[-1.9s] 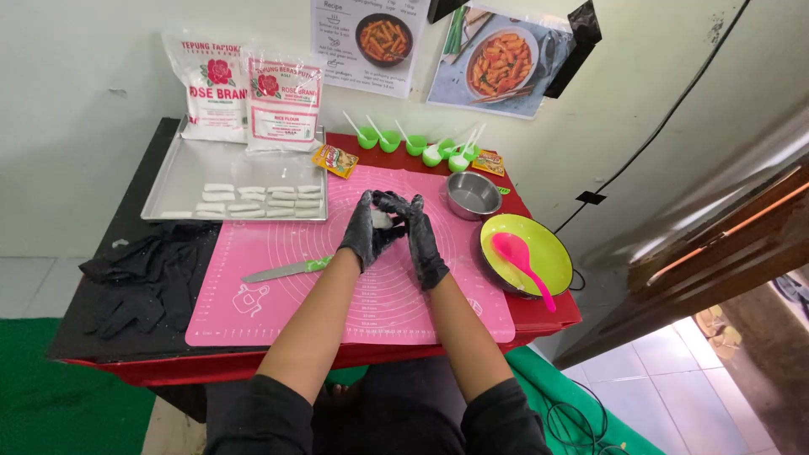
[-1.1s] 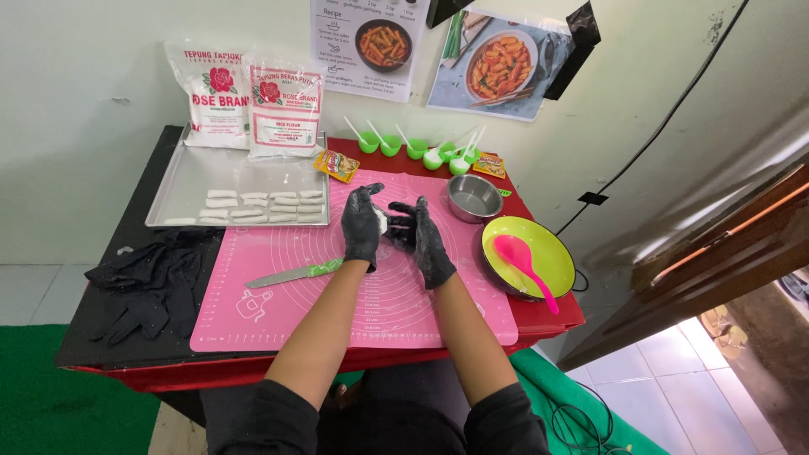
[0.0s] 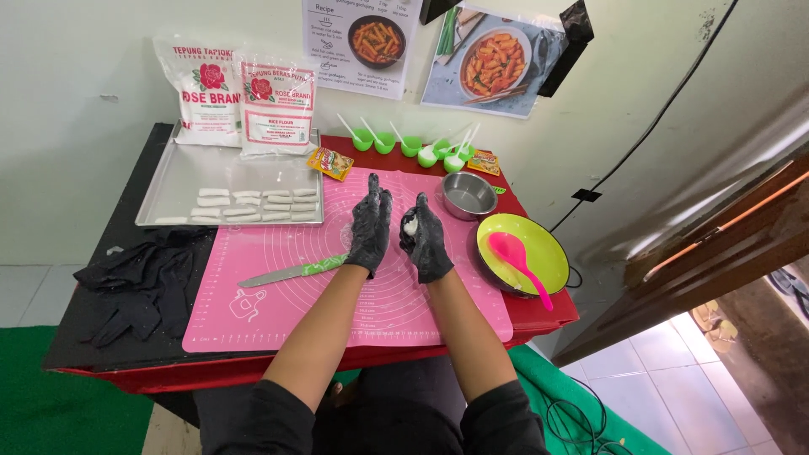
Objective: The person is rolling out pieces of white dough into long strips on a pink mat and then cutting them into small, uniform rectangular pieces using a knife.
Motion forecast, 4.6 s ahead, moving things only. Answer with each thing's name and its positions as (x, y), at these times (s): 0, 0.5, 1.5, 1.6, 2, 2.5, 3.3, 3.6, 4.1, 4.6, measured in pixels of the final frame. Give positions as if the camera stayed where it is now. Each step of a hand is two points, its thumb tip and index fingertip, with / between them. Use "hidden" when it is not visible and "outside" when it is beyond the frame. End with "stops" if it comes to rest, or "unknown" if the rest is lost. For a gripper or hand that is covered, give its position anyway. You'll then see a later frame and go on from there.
white dough lump: (411, 226) (396, 205) (377, 220) (383, 218) (393, 213) (392, 215) (376, 206) (368, 213) (375, 219) (363, 223)
left hand: (391, 210)/(383, 189) (371, 190)/(384, 185) (366, 189)/(374, 203) (382, 211)/(364, 191) (379, 190)/(377, 186) (377, 180)/(396, 184) (370, 190)/(380, 188) (358, 186)/(370, 187) (363, 186)/(377, 183) (343, 181)/(375, 181)
right hand: (422, 193)/(414, 223) (439, 188)/(397, 190) (415, 191)/(379, 204) (403, 192)/(378, 202) (375, 215)/(380, 204) (383, 212)/(384, 204) (423, 189)/(376, 190) (404, 211)/(380, 195) (455, 193)/(400, 179) (450, 193)/(396, 182)

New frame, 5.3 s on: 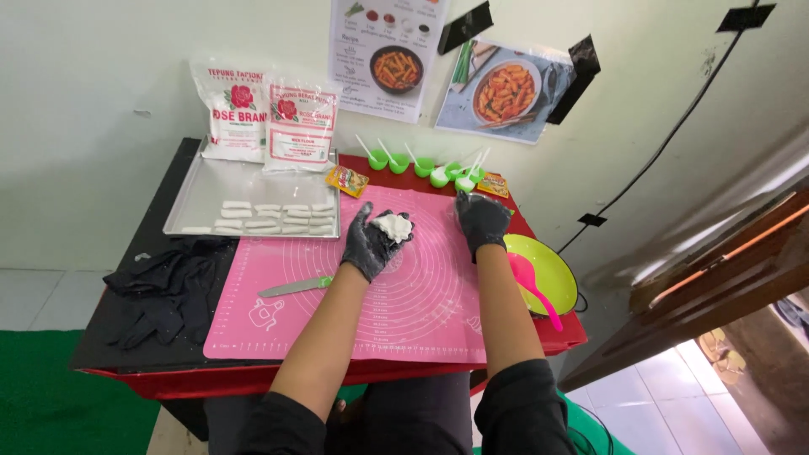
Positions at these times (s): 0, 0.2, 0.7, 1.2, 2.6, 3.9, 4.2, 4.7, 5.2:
white dough lump: (393, 227) (401, 226) (396, 229) (390, 225) (378, 232) (374, 223) (386, 224) (400, 224) (400, 224)
left hand: (372, 201)/(393, 207) (394, 211)/(401, 212) (381, 203)/(394, 206) (376, 203)/(389, 197) (366, 207)/(383, 203) (373, 208)/(374, 215) (379, 195)/(385, 198) (388, 202)/(406, 200) (399, 209)/(401, 211)
right hand: (454, 193)/(466, 205) (456, 205)/(467, 199) (496, 180)/(484, 201) (467, 198)/(470, 188) (393, 229)/(392, 202) (403, 227)/(400, 205) (386, 234)/(396, 209) (392, 236)/(407, 210) (397, 239)/(406, 225)

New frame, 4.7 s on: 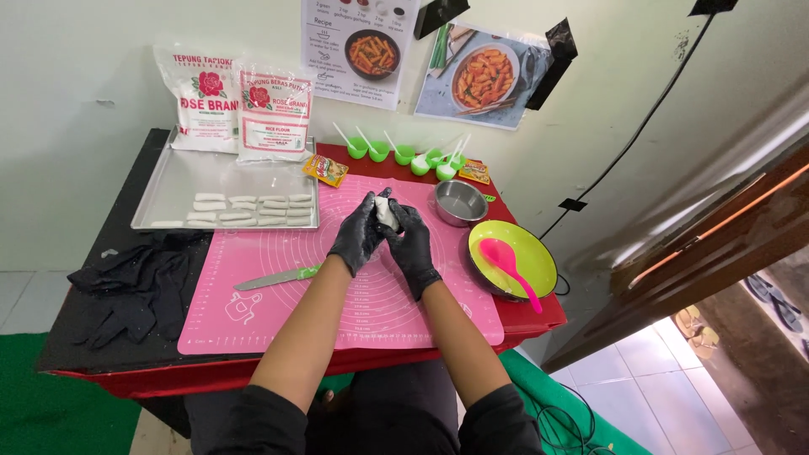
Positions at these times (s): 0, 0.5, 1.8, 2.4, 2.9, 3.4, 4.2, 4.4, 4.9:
white dough lump: (386, 212) (386, 212) (389, 221) (401, 221) (407, 217) (396, 213) (404, 212) (403, 207) (383, 211)
left hand: (372, 190)/(391, 188) (384, 197)/(386, 200) (400, 217)/(384, 219) (397, 220)/(392, 217) (399, 215)/(395, 213) (394, 204)/(385, 202) (376, 195)/(370, 204) (383, 198)/(392, 207) (378, 205)/(373, 206)
right hand: (377, 224)/(392, 199) (383, 228)/(391, 214) (400, 212)/(388, 210) (398, 214)/(394, 207) (401, 213)/(401, 205) (406, 200)/(392, 194) (403, 207)/(400, 204) stops

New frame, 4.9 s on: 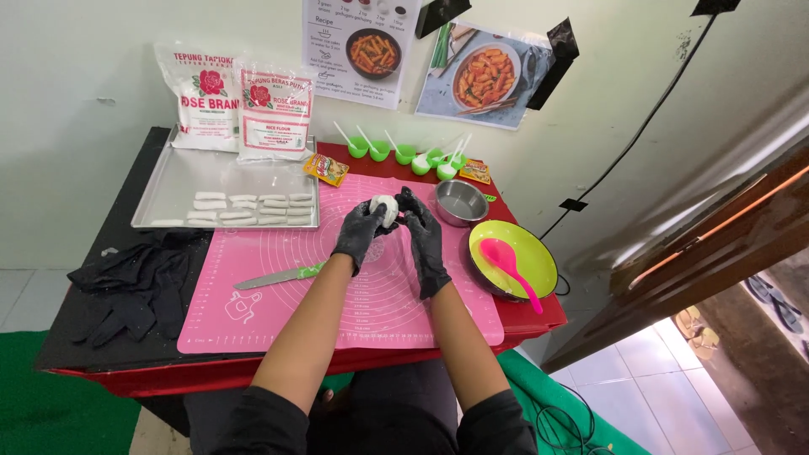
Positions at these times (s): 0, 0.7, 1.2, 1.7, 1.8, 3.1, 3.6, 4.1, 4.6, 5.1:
white dough lump: (384, 210) (395, 217) (390, 217) (391, 210) (393, 210) (398, 212) (400, 215) (409, 230) (427, 228) (438, 231)
left hand: (379, 203)/(374, 204) (393, 207)/(387, 205) (381, 205)/(375, 208) (362, 186)/(391, 201) (363, 185)/(393, 202) (396, 209)/(390, 206) (407, 220)/(397, 210) (420, 239)/(404, 204) (419, 220)/(403, 197) (390, 196)/(385, 195)
right hand: (405, 209)/(406, 191) (395, 213)/(402, 202) (392, 212)/(398, 200) (378, 223)/(398, 188) (382, 222)/(400, 191) (403, 219)/(397, 199) (413, 202)/(391, 204) (417, 204)/(405, 225) (435, 201)/(429, 220) (450, 199)/(439, 219)

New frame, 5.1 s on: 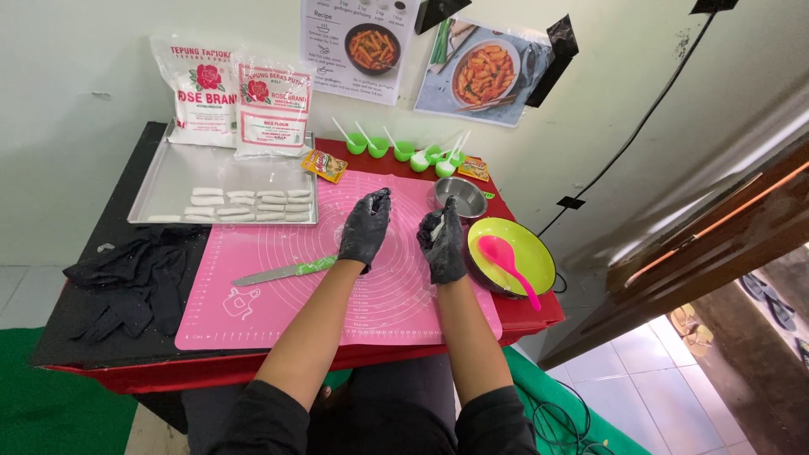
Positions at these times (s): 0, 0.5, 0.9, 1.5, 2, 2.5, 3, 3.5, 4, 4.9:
white dough lump: (437, 229) (418, 230) (383, 204) (350, 214) (354, 220) (373, 201) (371, 208) (389, 208) (408, 208) (368, 230)
left hand: (389, 194)/(385, 192) (388, 196)/(386, 196) (376, 190)/(380, 195) (338, 184)/(359, 196) (321, 173)/(345, 205) (359, 187)/(372, 188) (370, 187)/(372, 196) (359, 182)/(391, 195) (352, 230)/(370, 205) (353, 188)/(387, 198)
right hand: (450, 197)/(439, 217) (433, 196)/(423, 218) (436, 192)/(394, 186) (444, 197)/(394, 189) (447, 197)/(395, 189) (415, 200)/(399, 189) (406, 204)/(394, 190) (380, 218)/(399, 188) (396, 212)/(406, 202) (395, 212)/(401, 181)

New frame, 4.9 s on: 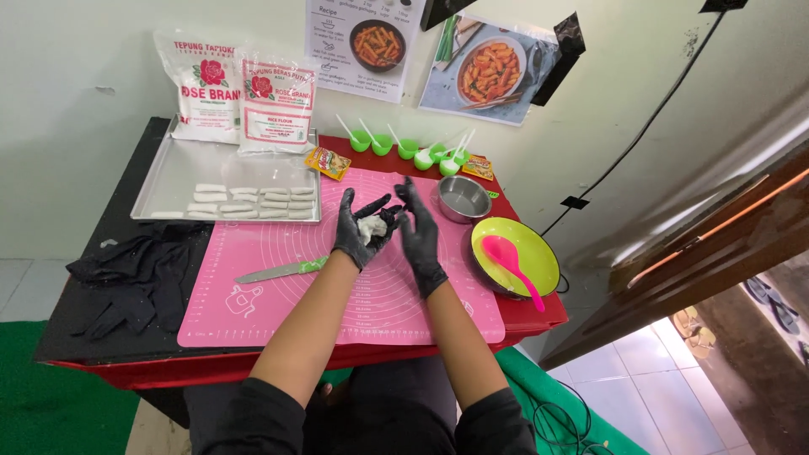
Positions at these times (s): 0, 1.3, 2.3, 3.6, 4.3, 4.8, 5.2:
white dough lump: (372, 227) (410, 236) (429, 229) (362, 217) (379, 228) (368, 227) (360, 218)
left hand: (357, 185)/(391, 196) (396, 195)/(407, 186) (394, 198)/(403, 213) (352, 190)/(361, 212) (386, 197)/(395, 188) (368, 187)/(376, 196) (353, 191)/(375, 177)
right hand: (399, 210)/(406, 179) (419, 205)/(397, 204) (447, 200)/(432, 215) (429, 207)/(410, 190) (437, 202)/(418, 195) (446, 206)/(405, 196) (434, 201)/(406, 196)

